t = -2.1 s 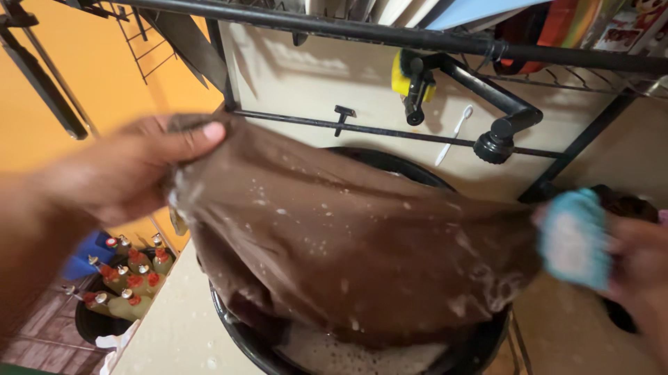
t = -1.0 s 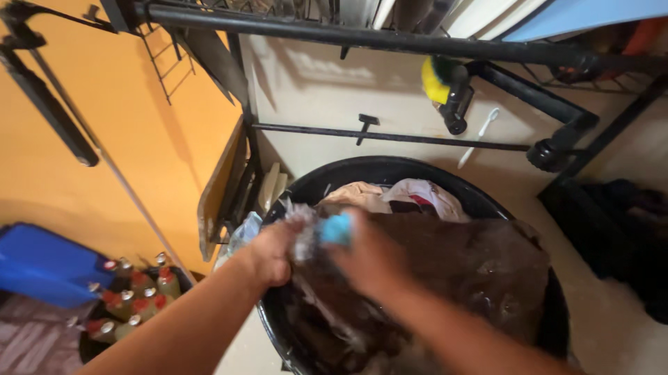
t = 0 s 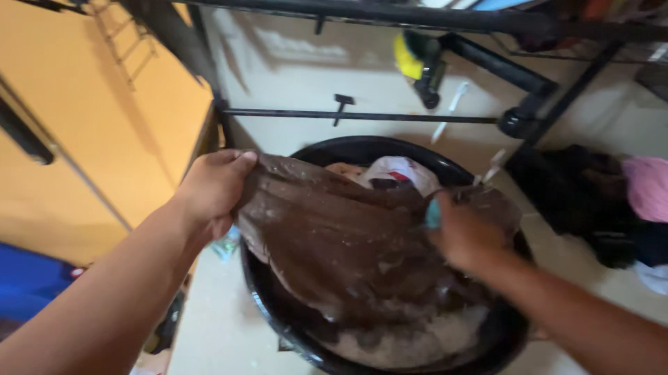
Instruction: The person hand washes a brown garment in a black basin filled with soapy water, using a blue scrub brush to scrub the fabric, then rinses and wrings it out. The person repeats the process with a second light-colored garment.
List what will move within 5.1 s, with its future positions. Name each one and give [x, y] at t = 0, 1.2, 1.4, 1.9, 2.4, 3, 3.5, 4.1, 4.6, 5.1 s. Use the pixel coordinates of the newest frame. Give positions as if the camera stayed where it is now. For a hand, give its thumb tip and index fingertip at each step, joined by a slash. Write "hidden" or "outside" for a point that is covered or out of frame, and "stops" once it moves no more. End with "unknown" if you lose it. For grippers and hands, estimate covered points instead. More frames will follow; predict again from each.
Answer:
brown garment: [355, 250] [393, 238] [372, 245] [382, 257] [376, 261] [377, 257] [390, 263] [370, 245] [376, 229] [367, 241]
blue scrub brush: [434, 215] [380, 236] [412, 207] [365, 226] [490, 243] [503, 258] [511, 279] [450, 335] stops
left hand: [257, 155]/[272, 165] [277, 191]/[281, 193] [273, 191]/[267, 185] [279, 180]/[275, 171] [325, 211]/[311, 184] [376, 184]/[372, 186] [306, 188]/[308, 181] [285, 147]/[282, 149] [279, 154]/[276, 156] [282, 182]/[277, 171]
right hand: [427, 239]/[439, 214] [372, 235]/[372, 200] [401, 217]/[410, 187] [369, 247]/[376, 211] [478, 249]/[484, 207] [502, 260]/[488, 237] [515, 296]/[473, 269] [469, 222]/[468, 211] [473, 163]/[472, 154] [463, 210]/[461, 205]

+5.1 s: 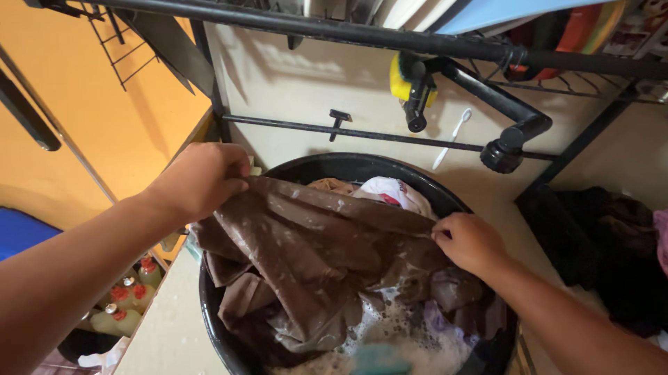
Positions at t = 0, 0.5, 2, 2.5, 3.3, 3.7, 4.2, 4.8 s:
brown garment: [324, 255] [330, 253] [344, 266] [349, 270] [326, 262] [305, 255] [297, 251] [299, 264]
blue scrub brush: [380, 360] [380, 360] [363, 359] [364, 354] [366, 313] [324, 220] [355, 203] [313, 184]
left hand: [241, 187]/[238, 176] [244, 177]/[245, 173] [272, 193]/[289, 201] [276, 214]/[289, 218] [247, 198]/[257, 205] [211, 187]/[228, 192] [203, 182]/[218, 188] [211, 196]/[215, 201]
right hand: [433, 236]/[433, 231] [440, 222]/[438, 222] [381, 363]/[371, 343] [371, 368]/[366, 356] [369, 290]/[356, 292] [320, 225]/[318, 193] [334, 215]/[334, 177] [325, 199]/[340, 165]

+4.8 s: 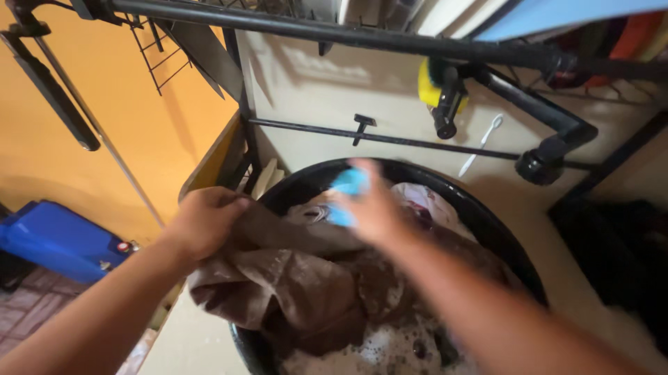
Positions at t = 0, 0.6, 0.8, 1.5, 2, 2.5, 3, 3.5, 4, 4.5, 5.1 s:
brown garment: [329, 276] [372, 273] [375, 272] [377, 289] [379, 283] [373, 282] [364, 275] [360, 261] [390, 274] [375, 269] [422, 271]
blue scrub brush: [348, 196] [446, 248] [463, 235] [385, 265] [437, 249] [433, 245] [430, 226] [430, 235] [386, 368] [428, 259] [332, 227]
left hand: [246, 202]/[249, 207] [324, 269]/[321, 230] [333, 324]/[340, 317] [303, 278]/[304, 292] [269, 257]/[275, 264] [261, 254]/[271, 260] [267, 229]/[264, 250] [280, 250]/[266, 235] [287, 246]/[279, 243] [255, 229]/[263, 231] [271, 235]/[266, 236]
right hand: [357, 211]/[373, 176] [438, 257]/[443, 249] [457, 257]/[468, 243] [384, 277]/[384, 236] [400, 256]/[408, 221] [401, 243]/[413, 212] [423, 234]/[436, 200] [421, 243]/[431, 216] [386, 374]/[375, 335] [384, 256]/[397, 218] [343, 229]/[363, 200]

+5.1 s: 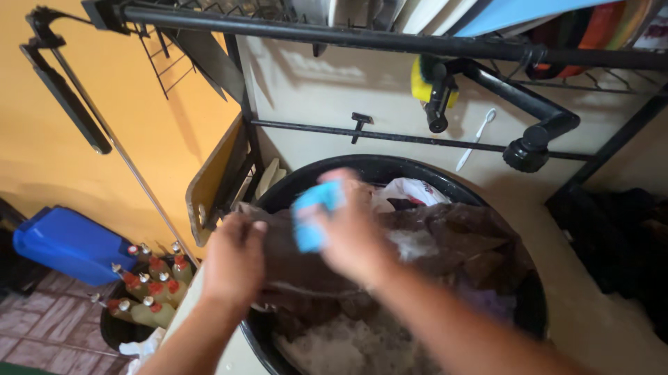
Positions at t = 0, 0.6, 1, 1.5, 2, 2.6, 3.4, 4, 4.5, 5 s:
brown garment: [402, 250] [384, 274] [401, 272] [362, 257] [331, 269] [321, 269] [341, 253] [367, 260] [329, 268] [317, 261]
blue scrub brush: [316, 215] [464, 303] [542, 325] [486, 307] [485, 251] [409, 288] [496, 247] [628, 244] [404, 202] [408, 203]
left hand: [257, 223]/[253, 225] [387, 222]/[383, 200] [389, 229]/[380, 225] [304, 197]/[306, 196] [243, 231]/[242, 220] [235, 208]/[236, 186] [244, 195]/[245, 181] [238, 235]/[234, 226] [274, 211]/[276, 220] [237, 209]/[235, 217]
right hand: [327, 216]/[346, 187] [465, 296]/[454, 288] [553, 320]/[532, 311] [496, 299]/[476, 288] [485, 246]/[471, 236] [411, 275]/[405, 278] [523, 234]/[489, 224] [622, 217]/[581, 202] [399, 196]/[412, 190] [385, 215]/[403, 185]

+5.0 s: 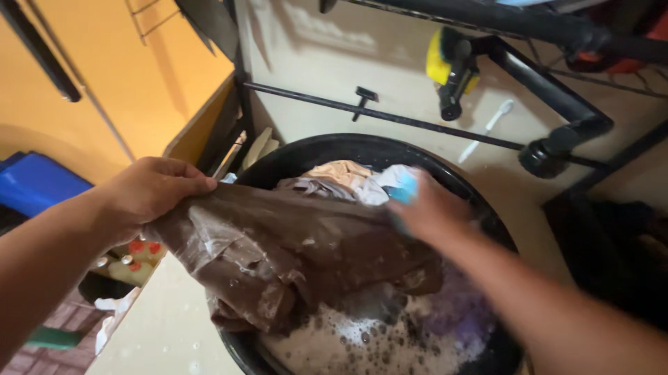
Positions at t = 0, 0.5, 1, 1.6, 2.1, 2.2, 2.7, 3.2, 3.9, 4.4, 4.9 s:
brown garment: [297, 248] [284, 255] [300, 238] [319, 234] [294, 260] [328, 243] [317, 247] [307, 259] [423, 257] [373, 266] [335, 275]
blue scrub brush: [403, 192] [342, 192] [408, 196] [394, 238] [299, 218] [220, 234] [229, 242] [294, 259] [417, 260] [496, 261] [496, 261]
left hand: [212, 185]/[210, 194] [216, 185]/[212, 192] [221, 161]/[219, 165] [294, 234]/[286, 181] [169, 257]/[168, 252] [175, 268]/[171, 268] [174, 276]/[171, 278] [146, 267]/[145, 271] [432, 67]/[448, 57] [317, 245]/[342, 254] [383, 224]/[398, 225]
right hand: [376, 203]/[400, 172] [331, 197]/[352, 177] [392, 198]/[408, 191] [399, 244]/[406, 227] [301, 237]/[299, 196] [240, 250]/[250, 185] [266, 260]/[266, 213] [302, 290]/[299, 238] [452, 292]/[476, 228] [468, 212]/[438, 203] [380, 213]/[387, 227]

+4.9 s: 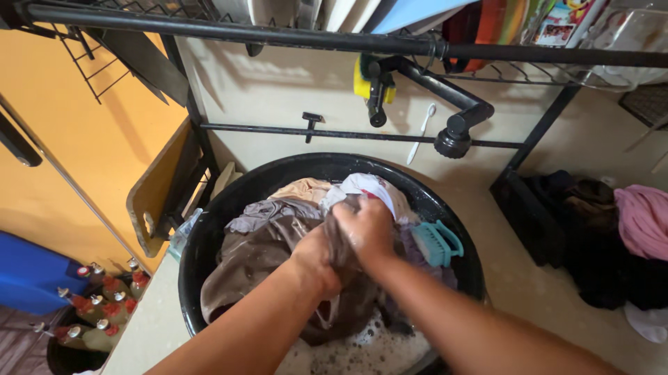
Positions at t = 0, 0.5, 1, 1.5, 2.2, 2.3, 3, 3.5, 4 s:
brown garment: [297, 266] [297, 265] [329, 263] [303, 257] [278, 263] [283, 260] [340, 260] [349, 264] [336, 256]
left hand: [337, 218]/[349, 216] [328, 298]/[318, 271] [325, 234]/[355, 246] [338, 205]/[358, 195] [339, 193]/[371, 185] [339, 203]/[365, 197] [330, 227]/[342, 220] [380, 215]/[394, 210] [382, 213]/[391, 219]
right hand: [323, 201]/[333, 214] [355, 334]/[335, 285] [403, 230]/[380, 230] [339, 198]/[349, 202] [326, 212]/[325, 219] [315, 224]/[326, 229] [443, 267]/[430, 263] [389, 259]/[391, 240] [366, 231]/[366, 213]

